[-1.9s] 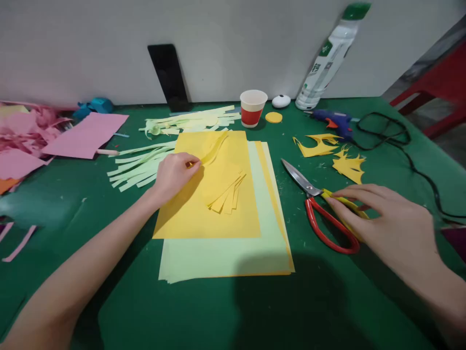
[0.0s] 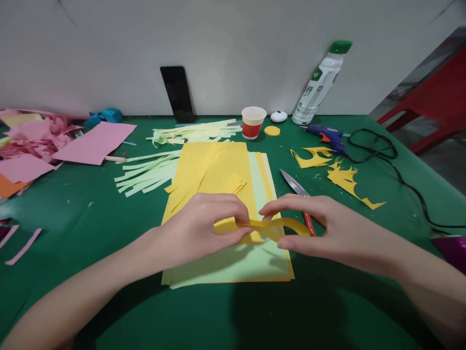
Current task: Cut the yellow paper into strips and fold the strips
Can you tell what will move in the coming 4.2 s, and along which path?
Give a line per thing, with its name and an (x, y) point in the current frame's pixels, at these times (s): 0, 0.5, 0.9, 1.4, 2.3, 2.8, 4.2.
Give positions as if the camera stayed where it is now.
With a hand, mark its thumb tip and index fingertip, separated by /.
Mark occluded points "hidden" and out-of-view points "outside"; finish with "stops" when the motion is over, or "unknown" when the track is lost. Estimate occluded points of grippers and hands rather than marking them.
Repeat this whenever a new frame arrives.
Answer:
yellow paper strip: (264, 226) (263, 216) (260, 226) (255, 236) (255, 237) (255, 237) (237, 257)
left hand: (252, 229)/(249, 234) (265, 236)/(264, 195) (262, 231)/(258, 234) (262, 233)/(262, 237) (266, 238)/(264, 243) (266, 239)/(265, 244) (261, 249)/(252, 255)
right hand: (266, 239)/(258, 219) (262, 224)/(264, 227) (259, 234)/(265, 226) (267, 225)/(272, 239) (266, 232)/(273, 241) (268, 230)/(274, 242) (257, 238)/(265, 252)

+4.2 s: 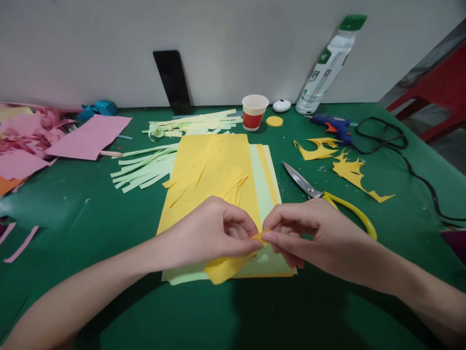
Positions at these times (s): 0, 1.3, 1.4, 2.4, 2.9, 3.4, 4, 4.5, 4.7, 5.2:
yellow paper strip: (239, 256) (268, 232) (269, 229) (287, 251) (279, 254) (267, 228) (261, 227) (263, 231) (263, 225) (254, 230)
left hand: (264, 247)/(254, 252) (258, 235)/(255, 246) (259, 223)/(253, 234) (248, 201)/(234, 229) (259, 229)/(244, 247) (258, 212)/(257, 215) (252, 214)/(254, 219) (261, 224)/(267, 229) (262, 224)/(265, 228) (267, 225)/(279, 240)
right hand: (259, 236)/(268, 250) (258, 237)/(258, 253) (259, 232)/(261, 251) (259, 245)/(253, 266) (253, 240)/(252, 264) (257, 215)/(266, 241) (270, 217)/(270, 230) (277, 214)/(276, 225) (278, 213)/(270, 226) (266, 209)/(268, 221)

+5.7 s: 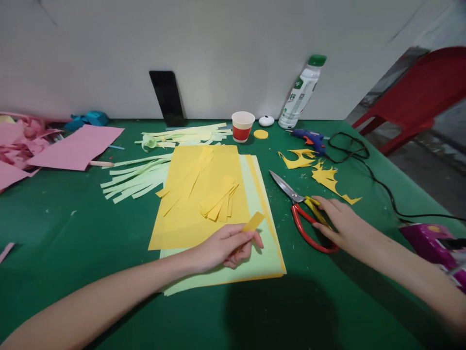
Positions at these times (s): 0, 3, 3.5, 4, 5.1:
scissors with red and yellow handles: (301, 203) hidden (286, 237) (294, 224) (290, 201)
yellow paper strip: (250, 226) (220, 203) (224, 205) (221, 200) (220, 209)
left hand: (258, 232)/(263, 252) (233, 194)/(229, 199) (235, 200)/(230, 207) (229, 195)/(226, 199) (187, 178)/(187, 183)

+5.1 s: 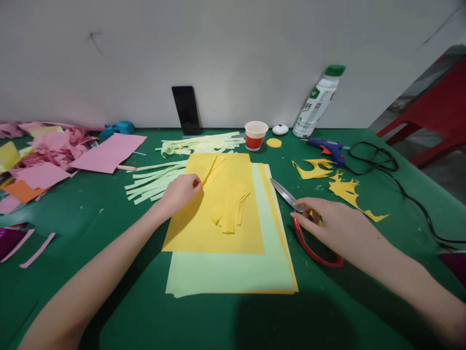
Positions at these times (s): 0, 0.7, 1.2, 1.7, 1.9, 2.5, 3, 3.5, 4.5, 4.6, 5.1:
yellow paper strip: (207, 175) (268, 223) (266, 235) (277, 216) (270, 231) (266, 231) (250, 237) (258, 250) (258, 246) (258, 247) (259, 250)
left hand: (200, 184)/(200, 189) (261, 235)/(258, 242) (262, 241)/(260, 244) (249, 221)/(249, 230) (252, 236)/(250, 248) (274, 243)/(278, 239) (262, 237)/(252, 259) (274, 252)/(273, 283) (274, 242)/(272, 273) (274, 245)/(276, 278) (278, 254)/(284, 281)
right hand: (296, 213)/(296, 210) (263, 234)/(263, 200) (275, 232)/(274, 240) (292, 220)/(288, 207) (282, 241)/(273, 220) (264, 241)/(265, 244) (273, 235)/(269, 230) (272, 241)/(275, 250) (277, 246)/(276, 249) (273, 251)/(280, 253) (276, 244)/(281, 257)

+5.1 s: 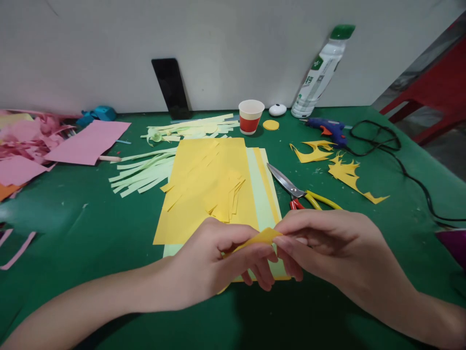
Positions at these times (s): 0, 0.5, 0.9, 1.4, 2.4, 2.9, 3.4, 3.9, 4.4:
yellow paper strip: (252, 244) (252, 248) (252, 247) (251, 245) (268, 213) (275, 193) (318, 158) (279, 189) (268, 229)
left hand: (274, 248)/(281, 276) (274, 257)/(280, 276) (273, 255)/(284, 272) (271, 253)/(279, 269) (257, 231)/(263, 242) (248, 208)/(252, 214) (211, 166)/(222, 177) (236, 193)/(231, 222) (251, 224)/(231, 245)
right hand: (271, 237)/(277, 251) (272, 242)/(273, 256) (274, 240)/(272, 251) (269, 238)/(275, 248) (292, 209)/(306, 218) (315, 183)/(324, 199) (351, 155)/(364, 167) (316, 178)/(331, 196) (279, 218)/(267, 205)

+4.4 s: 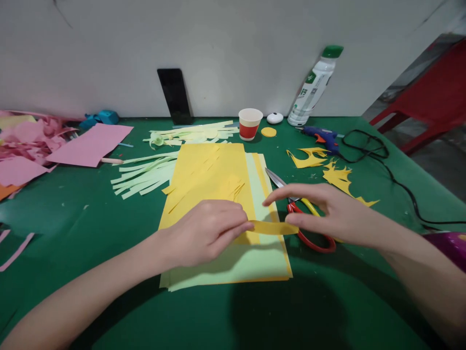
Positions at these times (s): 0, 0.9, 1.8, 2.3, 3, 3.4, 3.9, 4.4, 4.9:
scissors with red and yellow handles: (299, 202) (299, 202) (299, 202) (299, 202) (299, 202) (299, 202) (300, 201) (313, 189) (319, 236)
yellow paper strip: (268, 227) (261, 239) (274, 247) (250, 242) (252, 229) (253, 220) (247, 230) (234, 215) (225, 204)
left hand: (253, 222)/(233, 242) (247, 215)/(241, 240) (239, 197)/(224, 229) (269, 232)/(266, 266) (269, 231)/(267, 252) (261, 224)/(261, 242) (255, 221)/(261, 240) (247, 196)/(252, 217) (235, 187)/(240, 207)
right hand: (278, 217)/(267, 206) (260, 242)/(271, 272) (265, 229)/(267, 242) (256, 223)/(255, 224) (262, 209)/(270, 228) (267, 201)/(294, 221) (307, 219)/(303, 206) (316, 203)/(315, 212) (333, 267)/(290, 254)

